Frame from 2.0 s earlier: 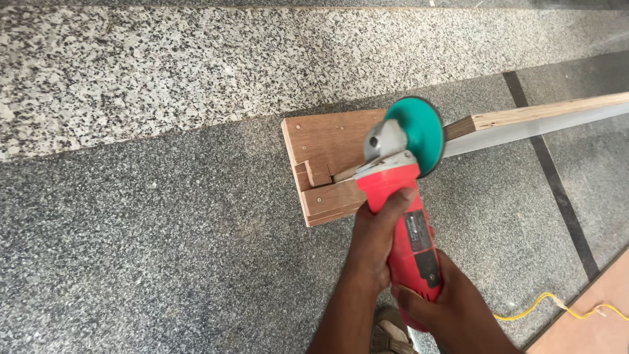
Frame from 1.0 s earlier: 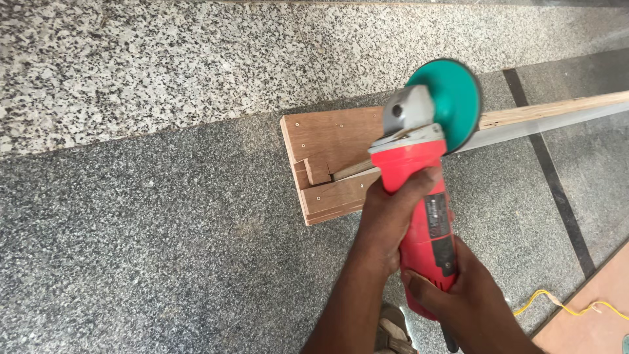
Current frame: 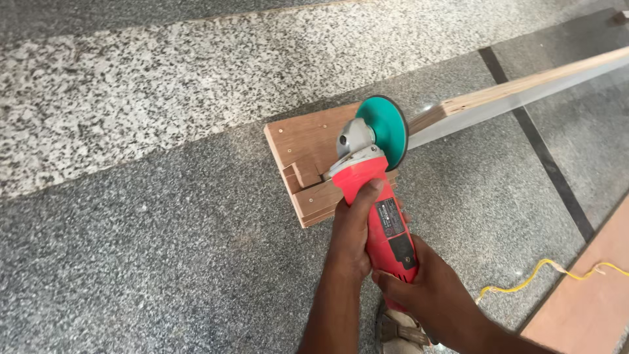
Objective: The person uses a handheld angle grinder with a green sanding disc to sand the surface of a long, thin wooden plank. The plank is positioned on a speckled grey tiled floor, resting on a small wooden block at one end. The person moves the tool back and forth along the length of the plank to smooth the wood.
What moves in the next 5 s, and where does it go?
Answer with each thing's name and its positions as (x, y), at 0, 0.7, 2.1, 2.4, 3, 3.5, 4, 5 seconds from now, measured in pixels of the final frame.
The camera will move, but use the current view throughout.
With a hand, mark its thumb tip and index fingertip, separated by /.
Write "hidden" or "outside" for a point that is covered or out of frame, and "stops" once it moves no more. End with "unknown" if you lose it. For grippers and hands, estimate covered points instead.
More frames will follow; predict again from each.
red angle grinder with green sanding disc: (367, 189) (362, 185) (353, 179) (340, 197) (375, 186) (354, 218) (359, 220) (346, 212)
left hand: (376, 182)/(384, 184) (369, 179)/(378, 183) (361, 173)/(372, 180) (341, 191)/(354, 203) (381, 190)/(389, 194) (355, 217)/(368, 225) (363, 219)/(373, 223) (351, 211)/(362, 214)
right hand: (378, 277)/(385, 253) (367, 270)/(376, 250) (351, 264)/(363, 244) (341, 273)/(347, 246) (367, 276)/(381, 242) (358, 290)/(376, 273) (362, 294)/(378, 269) (358, 287)/(374, 264)

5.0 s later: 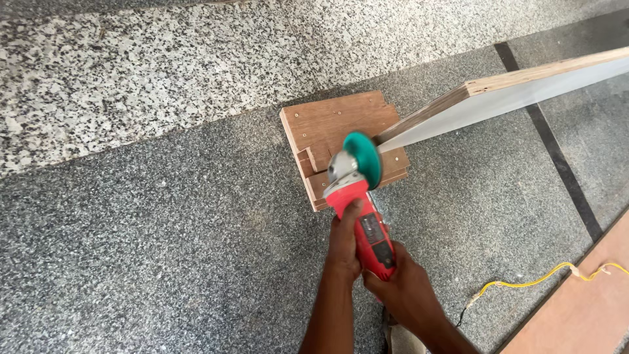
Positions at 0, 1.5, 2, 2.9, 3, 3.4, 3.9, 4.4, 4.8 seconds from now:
red angle grinder with green sanding disc: (352, 202) (349, 202) (352, 203) (374, 173) (381, 165) (375, 163) (359, 167) (366, 158) (333, 174)
left hand: (357, 201)/(368, 204) (354, 199)/(365, 203) (357, 201)/(367, 203) (384, 179)/(386, 174) (391, 172)/(392, 167) (387, 165)/(388, 161) (373, 163)/(377, 164) (379, 158)/(382, 159) (339, 169)/(348, 172)
right hand: (365, 273)/(380, 252) (360, 267)/(375, 248) (364, 268)/(380, 247) (378, 258)/(394, 225) (382, 254)/(397, 224) (377, 245)/(390, 217) (367, 242)/(377, 223) (371, 240)/(381, 221) (347, 241)/(357, 219)

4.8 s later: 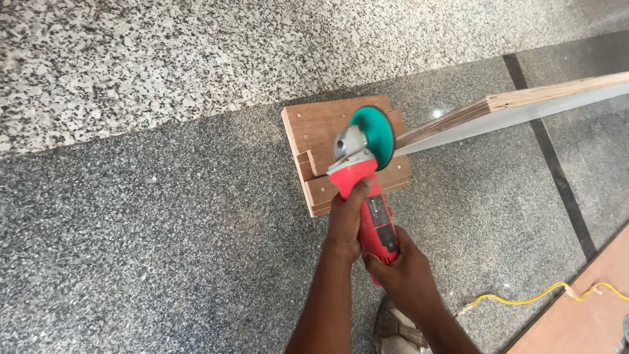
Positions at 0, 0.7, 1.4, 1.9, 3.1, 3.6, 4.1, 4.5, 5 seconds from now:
red angle grinder with green sanding disc: (359, 183) (369, 186) (338, 202) (424, 206) (477, 186) (465, 209) (447, 205) (463, 194) (425, 214)
left hand: (368, 180)/(375, 183) (379, 184)/(384, 187) (348, 205)/(351, 205) (471, 206)/(450, 203) (517, 170)/(494, 176) (499, 193)/(479, 195) (493, 179)/(476, 183) (512, 171)/(478, 178) (463, 190)/(441, 203)
right hand: (367, 256)/(378, 233) (372, 260)/(384, 237) (355, 281)/(364, 249) (454, 233)/(431, 251) (491, 215)/(472, 225) (486, 238)/(476, 257) (460, 238)/(448, 254) (472, 230)/(453, 238) (449, 249)/(441, 272)

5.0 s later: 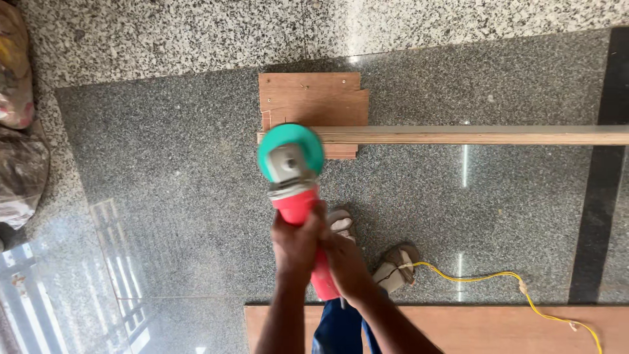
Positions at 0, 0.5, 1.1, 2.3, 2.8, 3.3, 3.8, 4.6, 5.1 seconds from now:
red angle grinder with green sanding disc: (297, 206) (343, 201) (400, 209) (335, 206) (412, 205) (390, 203) (434, 201) (472, 206) (446, 208)
left hand: (320, 204)/(313, 204) (370, 202)/(357, 203) (428, 215)/(401, 205) (361, 206)/(351, 205) (445, 209)/(419, 204) (427, 207)/(408, 201) (475, 209)/(437, 198) (526, 213)/(478, 199) (503, 215)/(467, 203)
right hand: (325, 239)/(310, 248) (368, 229)/(350, 250) (415, 246)/(393, 242) (360, 232)/(343, 253) (428, 236)/(401, 238) (413, 233)/(388, 250) (449, 234)/(419, 234) (489, 235)/(451, 239) (466, 239)/(439, 253)

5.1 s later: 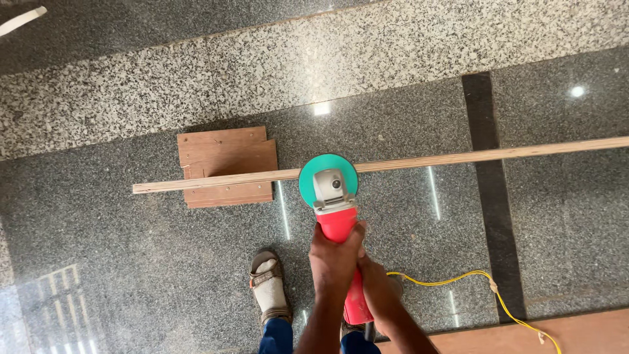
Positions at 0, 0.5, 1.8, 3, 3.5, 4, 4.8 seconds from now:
red angle grinder with green sanding disc: (337, 226) (378, 222) (335, 219) (299, 224) (300, 227) (266, 224) (259, 223)
left hand: (361, 224)/(345, 219) (402, 226)/(374, 221) (349, 219)/(327, 215) (315, 224)/(303, 223) (317, 228)/(305, 227) (284, 221)/(278, 221) (278, 222)/(274, 222)
right hand: (365, 252)/(349, 270) (398, 250)/(371, 253) (353, 244)/(334, 247) (318, 251)/(302, 256) (321, 254)/(303, 263) (291, 246)/(279, 273) (286, 246)/(273, 272)

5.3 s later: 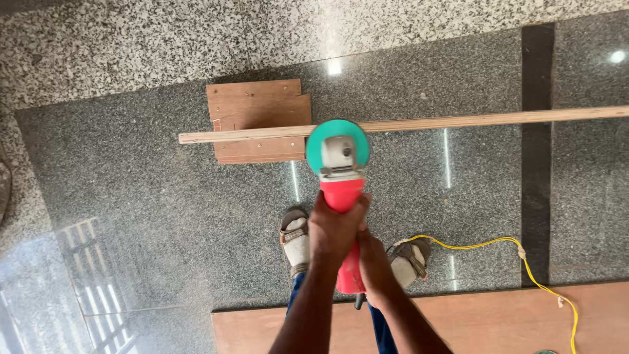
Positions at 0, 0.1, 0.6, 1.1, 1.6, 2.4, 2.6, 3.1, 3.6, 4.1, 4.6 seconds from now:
red angle grinder with green sanding disc: (342, 197) (324, 194) (362, 198) (333, 193) (348, 194) (304, 194) (343, 194) (348, 190) (333, 189) (337, 188) (354, 188)
left hand: (365, 197)/(349, 195) (349, 193)/(337, 195) (389, 201)/(368, 195) (358, 193)/(347, 193) (374, 196)/(359, 193) (328, 194)/(317, 198) (361, 197)/(341, 193) (371, 189)/(352, 186) (360, 187)/(345, 183) (364, 187)/(351, 185) (378, 187)/(361, 187)
right hand: (364, 226)/(341, 240) (348, 221)/(331, 245) (383, 227)/(359, 234) (354, 220)/(338, 243) (367, 222)/(345, 234) (328, 222)/(312, 242) (357, 225)/(338, 227) (365, 222)/(344, 228) (357, 219)/(342, 240) (361, 220)/(344, 237) (370, 222)/(352, 219)

